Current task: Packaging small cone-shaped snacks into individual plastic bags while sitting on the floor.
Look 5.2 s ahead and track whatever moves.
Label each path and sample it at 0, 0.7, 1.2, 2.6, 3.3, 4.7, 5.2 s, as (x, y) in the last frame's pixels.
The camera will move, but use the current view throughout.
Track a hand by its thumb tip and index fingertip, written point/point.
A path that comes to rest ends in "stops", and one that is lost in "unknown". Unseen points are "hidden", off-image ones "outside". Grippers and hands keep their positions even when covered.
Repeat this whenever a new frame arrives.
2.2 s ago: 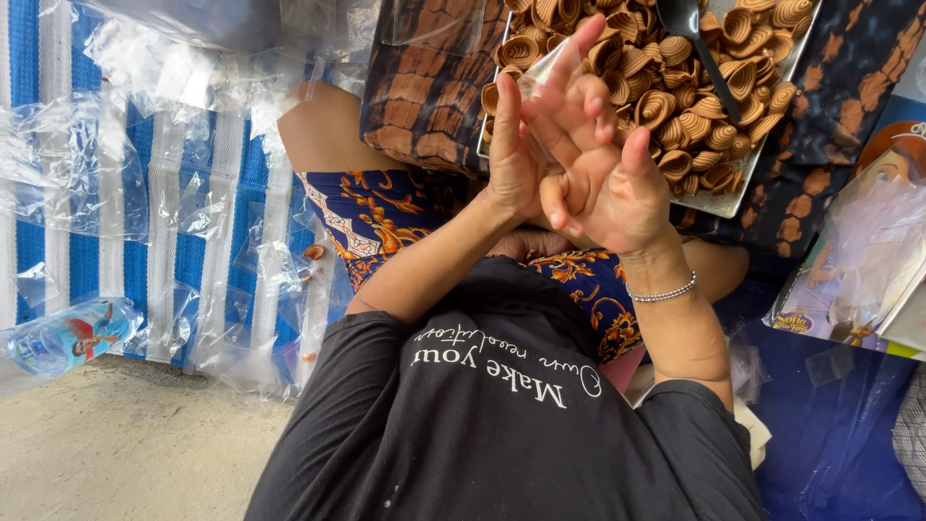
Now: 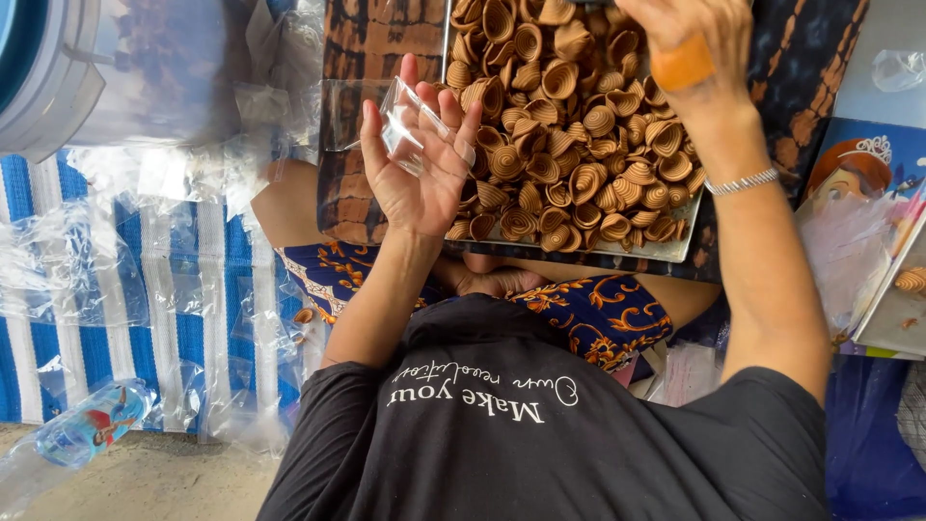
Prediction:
black plastic spoon: hidden (626, 73) (637, 140) (670, 77) (610, 79) (600, 150) (671, 42)
small clear plastic bag: (422, 130) (453, 122) (496, 110) (534, 113) (469, 111) (537, 132) (514, 118)
portion of brown cone snacks: hidden (593, 76) (587, 136) (509, 130) (454, 134) (525, 141) (499, 136)
left hand: (369, 106)/(409, 60) (401, 89)/(448, 47) (436, 81)/(482, 39) (501, 124)/(517, 56) (435, 124)/(449, 71) (519, 151)/(525, 79) (491, 144)/(495, 74)

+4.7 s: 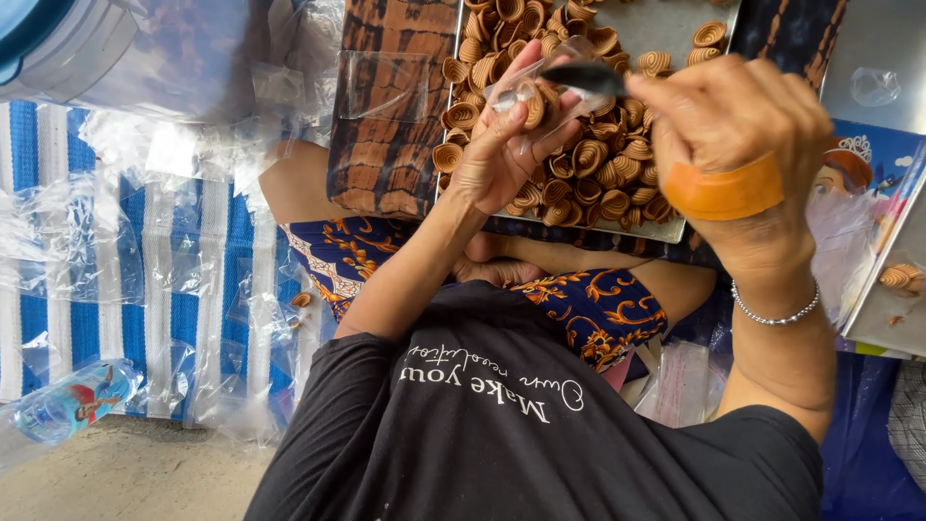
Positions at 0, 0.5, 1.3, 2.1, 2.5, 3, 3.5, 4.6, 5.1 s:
black plastic spoon: (611, 82) (671, 24) (651, 70) (628, 53) stops
small clear plastic bag: (547, 95) (525, 83) (549, 104) (546, 111) (552, 136) (557, 137) (552, 129) (556, 131) (560, 122)
portion of brown cone snacks: (535, 104) (510, 101) (526, 112) (538, 118) (546, 142) (557, 137) (546, 132) stops
left hand: (531, 109)/(536, 48) (503, 103)/(508, 45) (495, 87)/(534, 54) (531, 126)/(538, 60) (558, 154)/(568, 78) (564, 162)/(567, 80) (542, 135)/(561, 80) (552, 149)/(549, 85) (545, 147)/(545, 84)
right hand: (673, 85)/(632, 81) (695, 39)/(680, 30) (694, 81)/(671, 64) (637, 108)/(643, 101) (584, 132)/(585, 115) (596, 126)/(597, 113) (576, 159)/(593, 145) (585, 145)/(579, 132) (630, 110)/(632, 109)

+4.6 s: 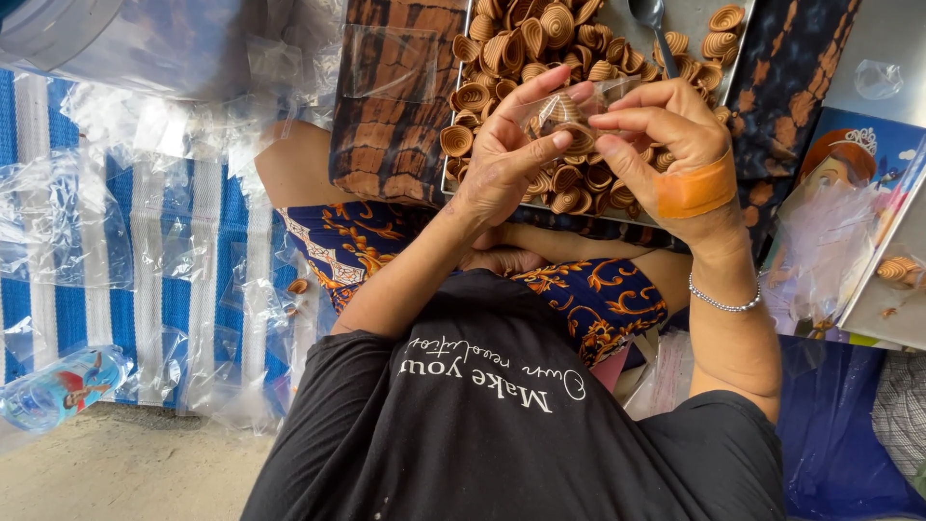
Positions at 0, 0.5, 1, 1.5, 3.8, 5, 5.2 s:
left hand: (567, 137)/(565, 71) (558, 136)/(560, 69) (558, 134)/(564, 74) (554, 121)/(571, 70) (361, 92)/(341, 52) (339, 57)/(332, 60) (341, 68)/(326, 65)
right hand: (602, 134)/(596, 121) (651, 98)/(654, 98) (613, 98)/(605, 86) (629, 144)/(641, 129) unknown

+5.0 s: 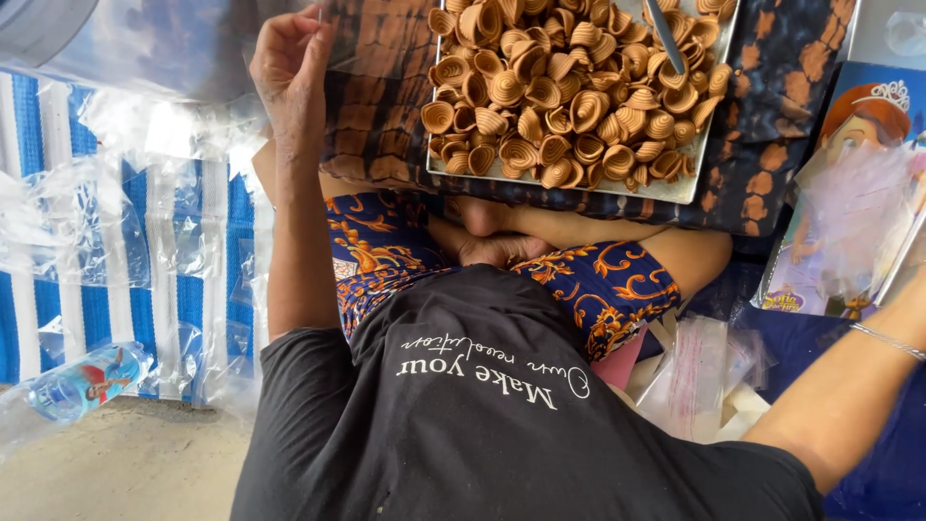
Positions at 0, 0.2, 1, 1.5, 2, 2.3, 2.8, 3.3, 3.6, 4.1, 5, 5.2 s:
small clear plastic bag: (362, 39) (363, 43) (526, 150) (535, 151) (520, 140) (497, 147) (518, 176) (517, 188) (517, 179) (511, 180) (534, 209) (519, 213)
left hand: (322, 29)/(316, 33) (321, 35)/(307, 33) (478, 153)/(488, 136) (500, 162)/(500, 152) (454, 127)/(486, 99) (474, 148)/(502, 112) (498, 161)/(524, 157) (511, 170)/(519, 147) (513, 165)/(524, 135) (494, 145)/(528, 132) (518, 183)/(526, 142) (510, 174)/(516, 164)

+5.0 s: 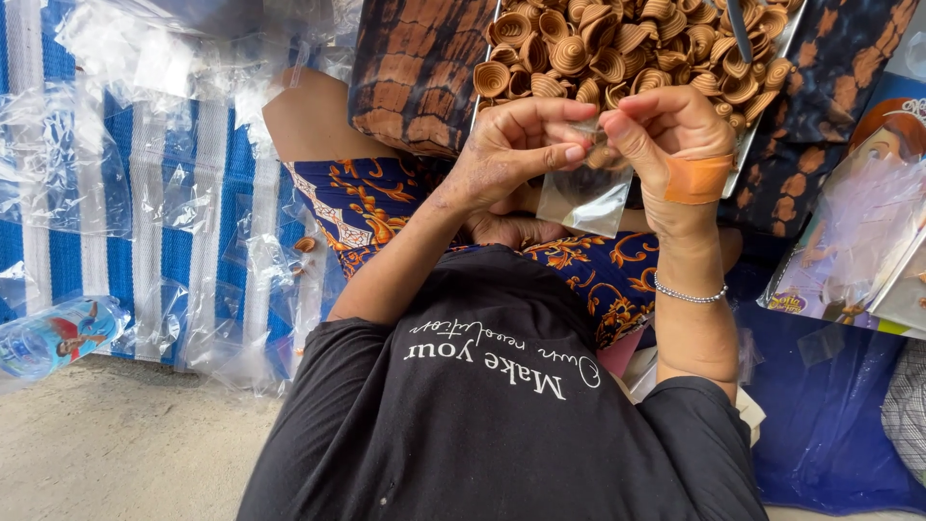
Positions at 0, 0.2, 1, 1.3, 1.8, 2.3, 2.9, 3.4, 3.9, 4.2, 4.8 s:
small clear plastic bag: (586, 185) (573, 188) (562, 145) (559, 135) (564, 131) (567, 154) (576, 176) (560, 163) (570, 139) (587, 112) (567, 82)
left hand: (577, 156)/(591, 112) (572, 145)/(577, 135) (546, 101)/(596, 89) (523, 88)/(598, 85) (569, 121)/(586, 119) (573, 131)/(556, 135) (565, 152)/(583, 135) (547, 119)/(549, 136) (537, 95)/(588, 87) (571, 132)/(597, 78) (559, 121)/(586, 26)
right hand: (609, 115)/(627, 108) (625, 140)/(604, 113) (570, 122)/(589, 104) (570, 111)/(579, 98) (586, 108)/(594, 113) (589, 126)/(593, 129) (613, 124)/(619, 125) (617, 135)/(617, 136) (586, 155)/(594, 155) (612, 122)/(591, 102) (676, 111)/(570, 66)

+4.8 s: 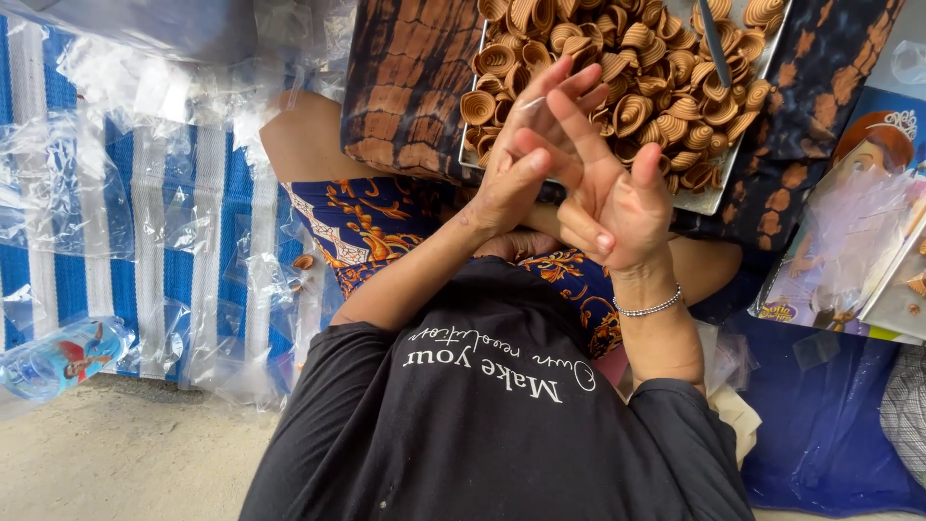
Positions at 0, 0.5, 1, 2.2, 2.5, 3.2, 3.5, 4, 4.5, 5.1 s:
black plastic spoon: (710, 32) (710, 32) outside (690, 12) (629, 5) outside outside (691, 19) (662, 5) outside
small clear plastic bag: (550, 116) (539, 59) outside outside (563, 4) outside outside outside (586, 6) outside
portion of brown cone snacks: hidden hidden hidden hidden hidden hidden outside (640, 15) (618, 14) (623, 2)
left hand: (541, 155)/(567, 61) (503, 13)/outside outside outside outside outside outside outside outside outside
right hand: (654, 144)/(554, 98) (672, 149)/(643, 95) (691, 3)/outside (705, 29)/outside (645, 27)/outside outside (665, 0)/outside (722, 34)/(699, 8) (698, 21)/outside outside

